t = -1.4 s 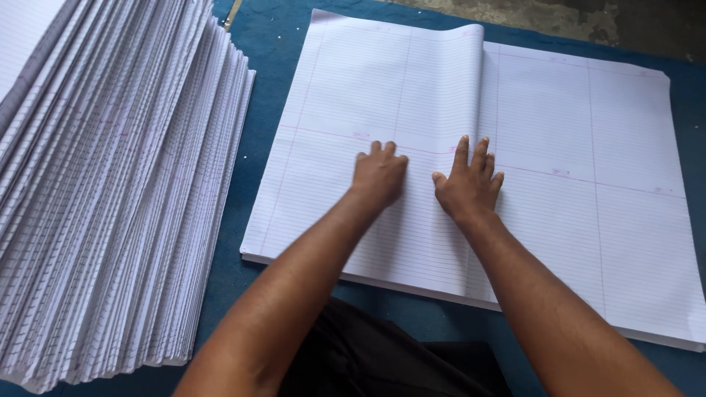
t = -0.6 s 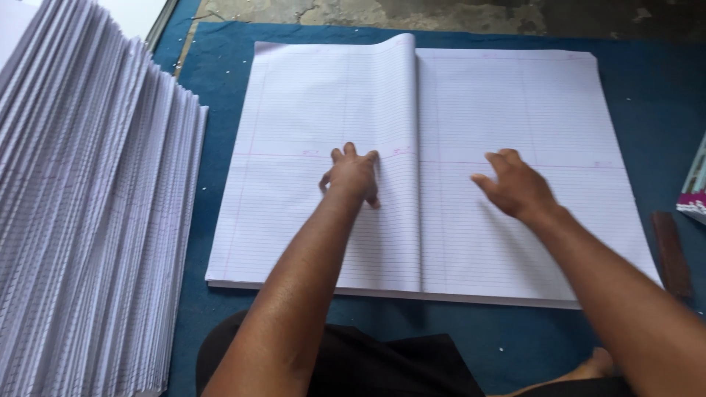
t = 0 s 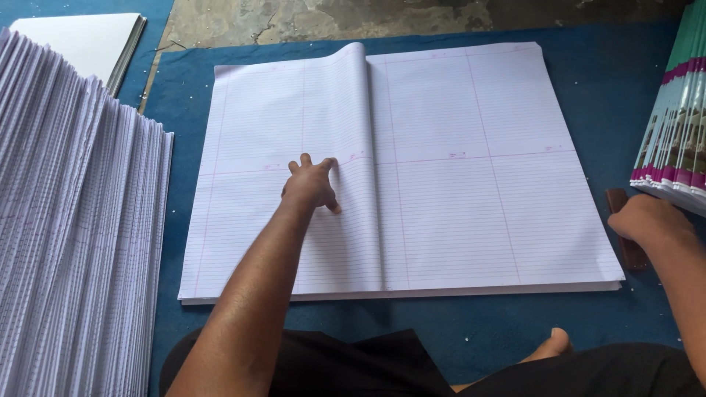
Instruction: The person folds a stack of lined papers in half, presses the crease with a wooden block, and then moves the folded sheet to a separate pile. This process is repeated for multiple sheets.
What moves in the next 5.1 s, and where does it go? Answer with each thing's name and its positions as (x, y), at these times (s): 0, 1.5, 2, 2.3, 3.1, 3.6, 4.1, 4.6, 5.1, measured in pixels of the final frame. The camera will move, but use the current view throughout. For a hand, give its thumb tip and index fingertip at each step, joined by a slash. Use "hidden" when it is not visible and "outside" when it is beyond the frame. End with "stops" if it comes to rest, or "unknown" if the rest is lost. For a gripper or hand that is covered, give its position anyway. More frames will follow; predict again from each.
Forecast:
dark brown wooden block: (627, 229) (378, 188) (381, 150) (380, 119) (379, 59) (373, 59) (376, 91) (377, 143) (387, 210)
left hand: (340, 214)/(335, 161) (338, 212)/(332, 159) (337, 211)/(336, 158) (337, 211)/(336, 158) (337, 210)/(334, 155) (336, 209)/(332, 157) (337, 211)/(334, 158) (339, 212)/(327, 160) (343, 211)/(316, 182)
right hand: (620, 220)/(637, 218) (388, 193)/(364, 180) (392, 159)/(371, 141) (391, 129)/(372, 111) (387, 71)/(380, 44) (379, 71)/(380, 46) (380, 103)/(373, 79) (383, 152)/(368, 131) (392, 215)/(369, 200)

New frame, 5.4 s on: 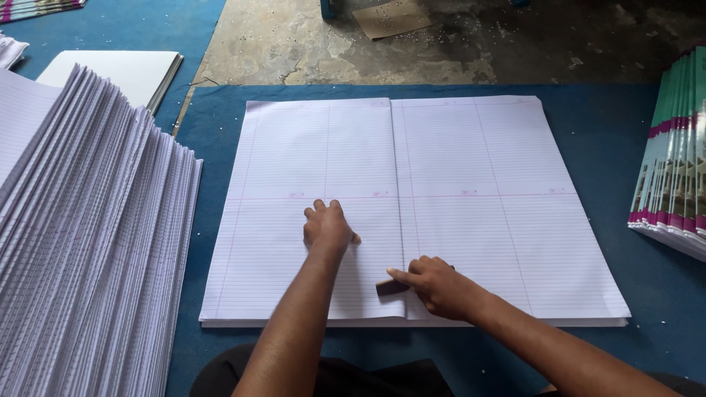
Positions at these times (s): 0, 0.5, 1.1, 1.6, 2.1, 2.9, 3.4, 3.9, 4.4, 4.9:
folded bunch of lined paper sheets: (311, 200) (312, 197) (311, 200) (313, 199) (313, 200) (321, 198) (339, 195) (385, 196) (377, 196) (363, 197)
dark brown wooden block: (416, 280) (419, 298) (490, 224) (525, 230) stops
left hand: (361, 241)/(337, 215) (360, 240)/(336, 214) (360, 242)/(334, 215) (362, 241)/(335, 213) (363, 241)/(335, 209) (289, 210)/(274, 201) (278, 217)/(257, 213) (300, 219)/(294, 217) (299, 216)/(297, 210) (299, 212)/(299, 210)
right hand: (416, 285)/(390, 273) (420, 307)/(392, 295) (486, 224)/(488, 200) (524, 231)/(524, 212) (429, 219)/(437, 204) (396, 188)/(403, 195) (416, 181)/(415, 199) (461, 179)/(455, 193) (420, 190)/(419, 180) (390, 210)/(411, 180)

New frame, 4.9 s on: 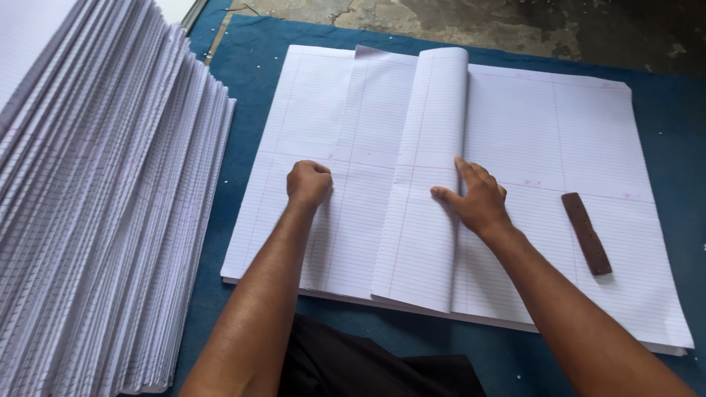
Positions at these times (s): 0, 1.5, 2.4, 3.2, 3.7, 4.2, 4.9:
folded bunch of lined paper sheets: (403, 173) (382, 168) stops
dark brown wooden block: (586, 234) (586, 234) (586, 234) (586, 234) (581, 235) (544, 215) (417, 201)
left hand: (330, 180)/(330, 177) (340, 186)/(331, 178) (336, 186)/(333, 178) (356, 181)/(354, 178) (366, 215)/(355, 184) (368, 215)/(356, 177) (367, 215)/(372, 162)
right hand: (432, 192)/(460, 160) (395, 183)/(416, 152) (385, 189)/(412, 156) (427, 169)/(442, 149) (551, 215)/(585, 194) (531, 214)/(540, 209) (411, 206)/(398, 184)

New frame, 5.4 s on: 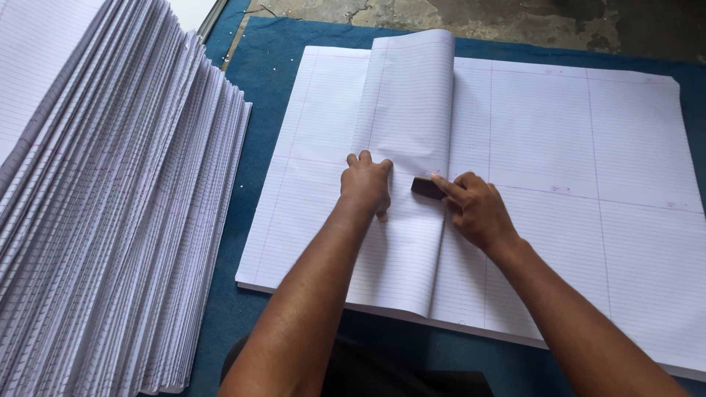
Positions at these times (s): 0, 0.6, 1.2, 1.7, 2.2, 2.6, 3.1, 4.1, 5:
dark brown wooden block: (452, 195) (458, 115) (464, 68) (466, 58) (460, 94) (459, 143) (463, 219) (475, 310) (482, 351)
left hand: (382, 219)/(387, 167) (381, 219)/(387, 167) (374, 200)/(390, 164) (369, 196)/(387, 164) (374, 195)/(388, 166) (381, 214)/(378, 176) (371, 213)/(370, 198) (367, 210)/(368, 190) (366, 212)/(367, 192)
right hand: (446, 201)/(432, 177) (454, 129)/(444, 109) (462, 82)/(468, 60) (465, 73)/(475, 54) (454, 110)/(454, 89) (449, 152)/(444, 129) (443, 208)/(432, 185) (449, 281)/(426, 260) (453, 319)/(431, 301)

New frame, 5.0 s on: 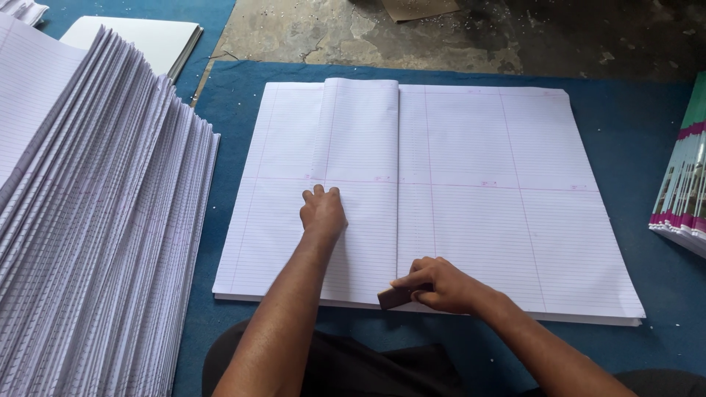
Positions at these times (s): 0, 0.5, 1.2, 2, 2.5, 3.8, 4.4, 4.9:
folded bunch of lined paper sheets: (356, 184) (357, 183) (355, 185) (354, 182) (345, 184) (425, 178) (420, 186) (413, 181)
dark brown wooden block: (415, 290) (501, 232) (641, 253) (639, 265) stops
left hand: (334, 218)/(334, 200) (337, 218)/(333, 199) (333, 219)/(332, 202) (393, 219)/(368, 196) (383, 217)/(365, 188) (395, 191)/(384, 186) (396, 215)/(371, 209) (375, 190)/(368, 192)
right hand: (413, 299)/(394, 286) (496, 232)/(481, 213) (638, 250)/(639, 235) (591, 228)/(599, 209) (513, 227)/(509, 209) (467, 227)/(464, 232) (453, 234)/(463, 216) (440, 218)/(447, 203)

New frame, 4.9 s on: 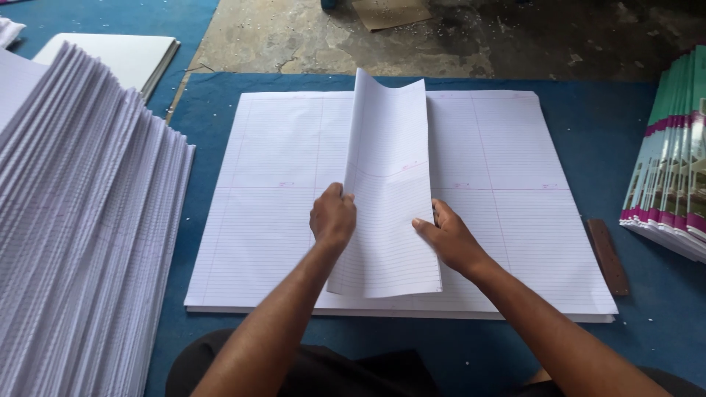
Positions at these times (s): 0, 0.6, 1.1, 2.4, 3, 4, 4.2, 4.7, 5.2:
folded bunch of lined paper sheets: (386, 184) (271, 149) (50, 135) outside outside outside outside outside hidden
left hand: (349, 195)/(343, 196) (233, 144)/(232, 147) (19, 125)/(18, 121) outside outside (263, 185)/(259, 174) (315, 212)/(311, 200) (391, 262)/(391, 248) (464, 267)/(463, 254)
right hand: (412, 221)/(420, 205) (307, 194)/(320, 167) (104, 191)/(142, 147) outside/(19, 226) outside/(23, 218) (316, 213)/(339, 199) (382, 225)/(399, 210) (533, 238)/(544, 223) (583, 255)/(592, 263)

